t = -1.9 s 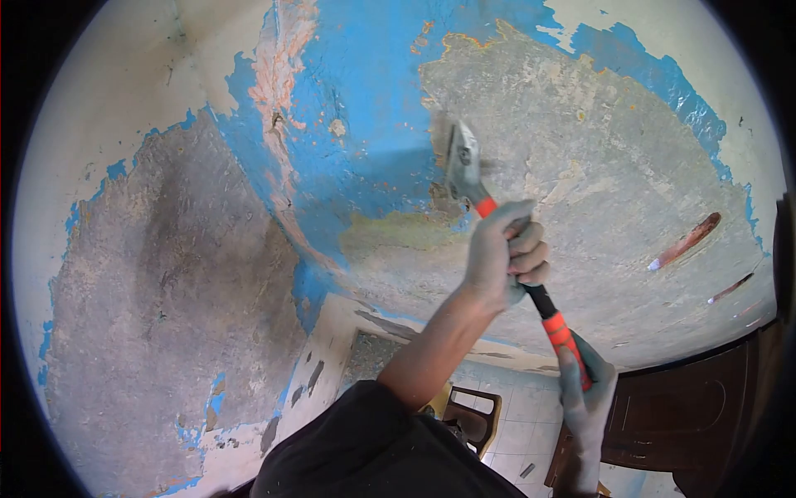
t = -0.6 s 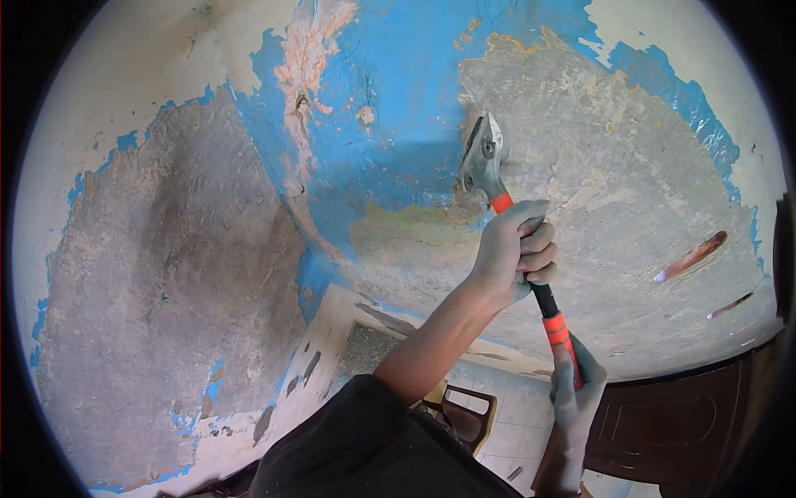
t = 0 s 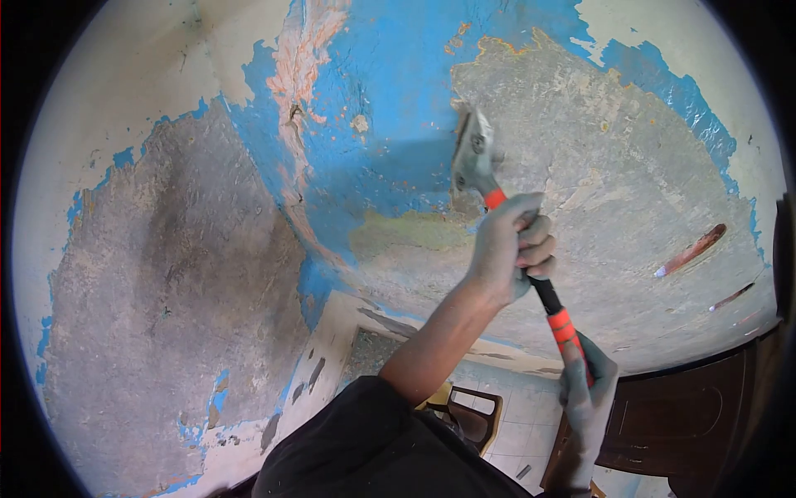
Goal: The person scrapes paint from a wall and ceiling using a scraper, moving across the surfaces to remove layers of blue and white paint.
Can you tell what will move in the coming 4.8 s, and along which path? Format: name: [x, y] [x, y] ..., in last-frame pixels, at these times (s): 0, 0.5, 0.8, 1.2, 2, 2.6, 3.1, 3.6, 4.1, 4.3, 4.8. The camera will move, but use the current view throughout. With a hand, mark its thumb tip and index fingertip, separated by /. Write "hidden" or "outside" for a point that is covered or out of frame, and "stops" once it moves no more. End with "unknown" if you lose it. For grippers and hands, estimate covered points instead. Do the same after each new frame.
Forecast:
paint scraper with orange and black handle: [496, 200] [513, 209] [502, 204] [499, 204] [501, 217] [496, 214] [492, 208] [501, 215] [473, 196] [496, 217] [484, 217]
left hand: [541, 196]/[518, 225] [549, 202]/[526, 232] [543, 201]/[518, 233] [540, 205]/[514, 235] [540, 214]/[515, 244] [536, 209]/[511, 240] [530, 205]/[506, 235] [541, 209]/[515, 240] [516, 194]/[492, 224] [535, 212]/[509, 241] [520, 212]/[497, 239]
right hand: [571, 347]/[567, 335] [569, 362]/[566, 348] [556, 359]/[556, 346] [561, 355]/[556, 346] [554, 354]/[556, 340] [556, 356]/[557, 343] [552, 351]/[553, 339] [563, 347]/[561, 337] [543, 338]/[541, 328] [546, 354]/[545, 344] [513, 352]/[502, 346]

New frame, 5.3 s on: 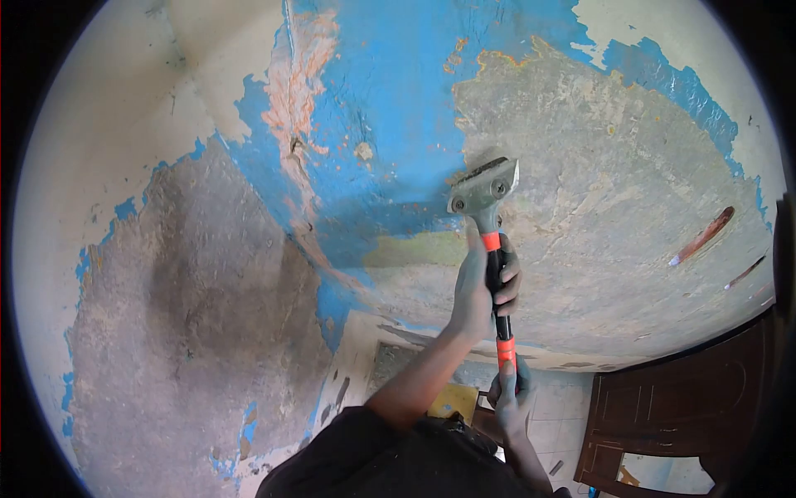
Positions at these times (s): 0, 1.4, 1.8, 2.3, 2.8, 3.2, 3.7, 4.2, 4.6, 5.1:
paint scraper with orange and black handle: [491, 244] [484, 176] [482, 235] [498, 198] [504, 210] [509, 189] [496, 221] [511, 155] [512, 138] [519, 150]
left hand: [488, 231]/[509, 249] [476, 163]/[499, 195] [475, 221]/[493, 256] [488, 181]/[521, 209] [485, 195]/[520, 216] [487, 173]/[522, 191] [502, 253]/[525, 274] [511, 194]/[534, 245] [511, 184]/[531, 240] [519, 190]/[532, 249]
right hand: [507, 362]/[496, 365] [456, 338]/[439, 335] [481, 349]/[452, 375] [511, 334]/[493, 367] [518, 345]/[503, 377] [534, 332]/[520, 368] [510, 337]/[485, 368] [516, 326]/[482, 366] [518, 319]/[484, 363] [514, 325]/[484, 371]

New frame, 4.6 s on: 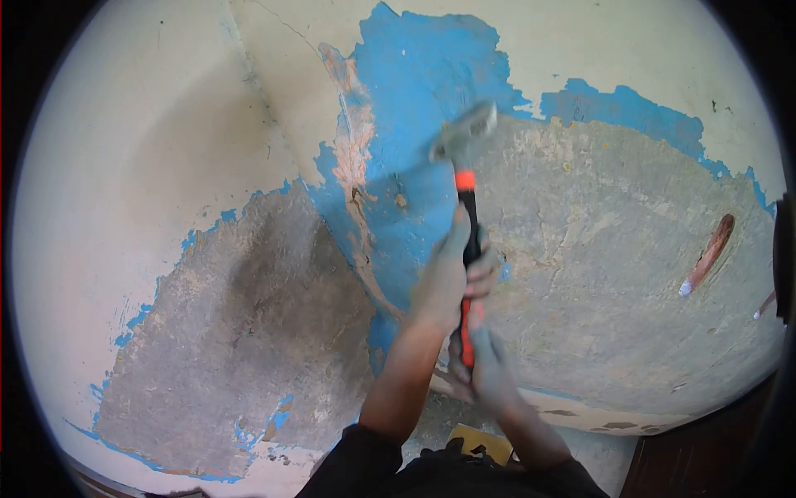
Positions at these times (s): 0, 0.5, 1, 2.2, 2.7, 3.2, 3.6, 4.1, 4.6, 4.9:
paint scraper with orange and black handle: [465, 184] [470, 191] [474, 199] [474, 191] [480, 169] [489, 189] [489, 214] [481, 174] [472, 196] [465, 188]
left hand: [460, 212]/[484, 251] [463, 215]/[486, 258] [465, 222]/[480, 264] [462, 205]/[461, 251] [469, 189]/[464, 236] [482, 208]/[490, 252] [482, 227]/[490, 270] [472, 194]/[476, 245] [465, 211]/[471, 262] [459, 203]/[466, 252]
right hand: [479, 312]/[458, 349] [477, 316]/[458, 356] [470, 323]/[447, 360] [425, 301]/[399, 330] [439, 288]/[407, 322] [467, 309]/[455, 346] [460, 328]/[448, 366] [449, 301]/[434, 344] [444, 315]/[425, 356] [440, 311]/[423, 352]

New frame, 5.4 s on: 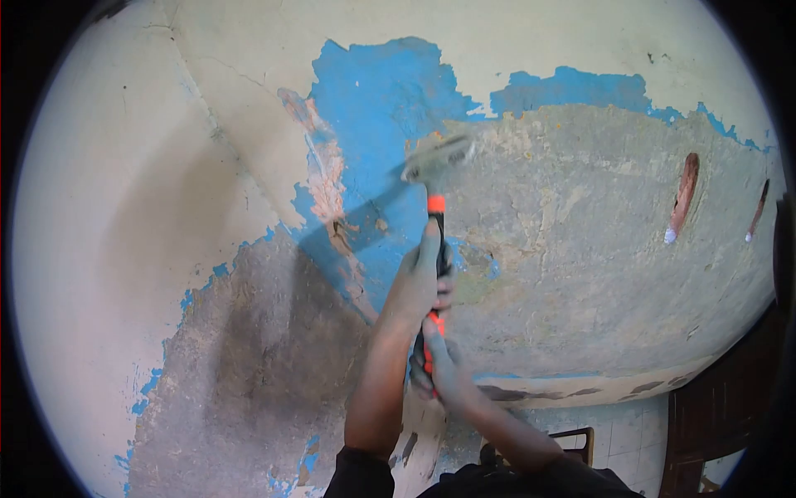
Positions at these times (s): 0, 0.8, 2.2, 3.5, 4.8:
paint scraper with orange and black handle: [437, 207] [441, 65] [432, 245] [484, 281] [462, 267]
left hand: [433, 221]/[444, 266] [448, 79]/[460, 132] [426, 261]/[446, 288] [490, 357]/[482, 339] [493, 359]/[491, 348]
right hand: [431, 320]/[422, 361] [451, 197]/[433, 258] [456, 329]/[454, 356] [462, 273]/[464, 275] [468, 249]/[458, 276]

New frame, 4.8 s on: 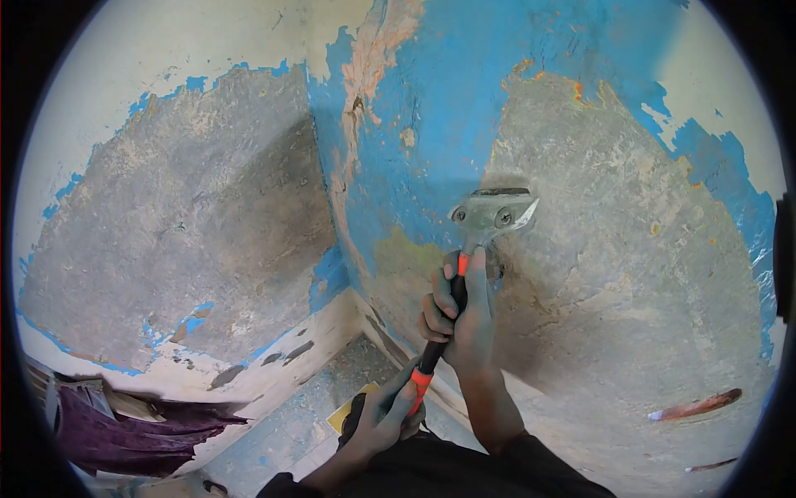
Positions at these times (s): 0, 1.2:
left hand: [411, 389]/[422, 367] [411, 393]/[428, 399]
right hand: [489, 258]/[450, 279] [479, 237]/[441, 263]

